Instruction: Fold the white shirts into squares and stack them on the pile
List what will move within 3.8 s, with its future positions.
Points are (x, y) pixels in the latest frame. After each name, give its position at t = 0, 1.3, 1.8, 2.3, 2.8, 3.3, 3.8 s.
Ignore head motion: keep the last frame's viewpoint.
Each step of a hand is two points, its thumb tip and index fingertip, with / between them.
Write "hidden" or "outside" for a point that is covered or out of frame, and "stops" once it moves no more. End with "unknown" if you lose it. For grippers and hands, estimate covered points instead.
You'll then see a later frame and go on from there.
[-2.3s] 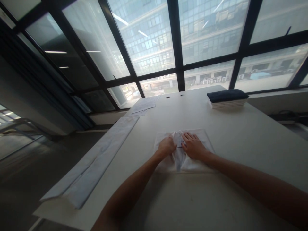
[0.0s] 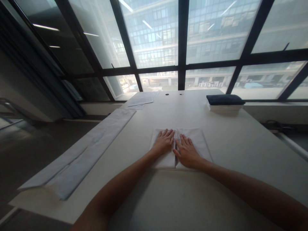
left hand: (173, 139)/(175, 132) (179, 144)/(176, 136) (176, 139)/(177, 133) (162, 130)/(163, 125) (163, 134)/(163, 128) (186, 160)/(186, 145) (178, 145)/(179, 134)
right hand: (173, 150)/(175, 138) (197, 127)/(196, 126) (180, 142)/(178, 134) (174, 150)/(171, 142) (189, 134)/(186, 128) (199, 140)/(200, 139) (188, 134)/(185, 129)

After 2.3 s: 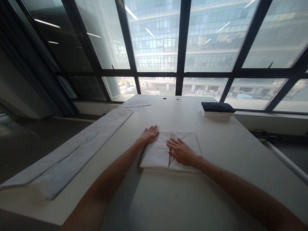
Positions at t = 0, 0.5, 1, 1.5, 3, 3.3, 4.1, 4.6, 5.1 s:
white shirt: (171, 151) (171, 151) (174, 151) (172, 148) (161, 148) (163, 149) (166, 152) (168, 142) (170, 139)
left hand: (158, 133)/(159, 128) (159, 136)/(159, 131) (180, 162)/(180, 148) (173, 148)/(174, 137) (157, 136)/(161, 135) unknown
right hand: (169, 153)/(166, 145) (184, 137)/(181, 131) (193, 144)/(194, 143) (183, 137)/(180, 132) (177, 164)/(163, 152) (187, 165)/(171, 153) (162, 179)/(152, 168) (180, 151)/(176, 145) (187, 146)/(177, 140)

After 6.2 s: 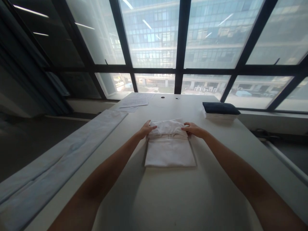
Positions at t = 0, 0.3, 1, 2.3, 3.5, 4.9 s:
white shirt: (169, 144) (170, 147) (170, 148) (172, 156) (172, 153) (221, 102)
left hand: (158, 125)/(151, 119) (156, 136)/(150, 122) (150, 143)/(144, 131) (170, 155)/(167, 142) (166, 167)/(173, 156) (168, 163)/(176, 157)
right hand: (180, 129)/(181, 127) (183, 138)/(181, 129) (186, 140)/(186, 141) (175, 147)/(177, 138) (190, 141)/(190, 146) (225, 106)/(230, 105)

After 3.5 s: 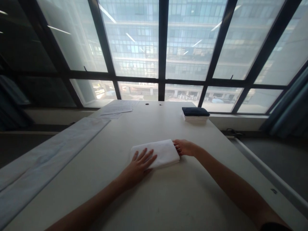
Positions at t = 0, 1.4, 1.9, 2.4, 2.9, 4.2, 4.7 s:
white shirt: (156, 154) (195, 107) (196, 105) (195, 108) stops
white shirt: (48, 160) (48, 160) (48, 160) (48, 160) (48, 160) (13, 174) (33, 187)
left hand: (151, 168)/(157, 157) (152, 163)/(159, 156) (151, 164)/(158, 155) (151, 164)/(157, 155) (153, 166)/(159, 161) (91, 143)/(91, 138) (72, 171)/(78, 162)
right hand: (172, 141)/(172, 146) (198, 110)/(201, 109) (197, 107)/(199, 105) (197, 110)/(199, 109) (176, 126)/(176, 123) (158, 143)/(158, 138) (158, 143)/(158, 138)

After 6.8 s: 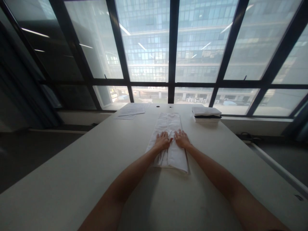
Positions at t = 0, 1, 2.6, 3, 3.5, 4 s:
left hand: (172, 138)/(168, 133) (167, 140)/(169, 136) (167, 139)/(168, 136) (167, 139)/(168, 136) (167, 140)/(168, 136) (151, 131)/(151, 125)
right hand: (175, 136)/(175, 132) (169, 140)/(166, 135) (190, 127)/(189, 129) (191, 128)/(192, 130) (177, 138)/(177, 133) (177, 138)/(177, 133)

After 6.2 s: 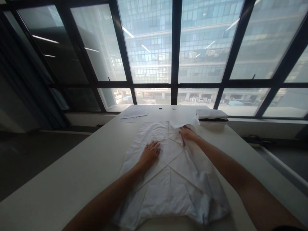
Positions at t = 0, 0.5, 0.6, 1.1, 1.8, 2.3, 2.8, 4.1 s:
left hand: (159, 149)/(161, 144) (159, 150)/(160, 144) (159, 149)/(159, 143) (147, 138)/(145, 133) (157, 143)/(158, 139) (157, 143)/(157, 139) (157, 143)/(157, 139) (168, 145)/(170, 140)
right hand: (180, 132)/(179, 129) (184, 132)/(183, 130) (180, 136)/(180, 132) (177, 142)/(179, 135) (180, 142)/(180, 140) (185, 139)/(186, 138) (190, 135)/(194, 128) (170, 154)/(164, 147)

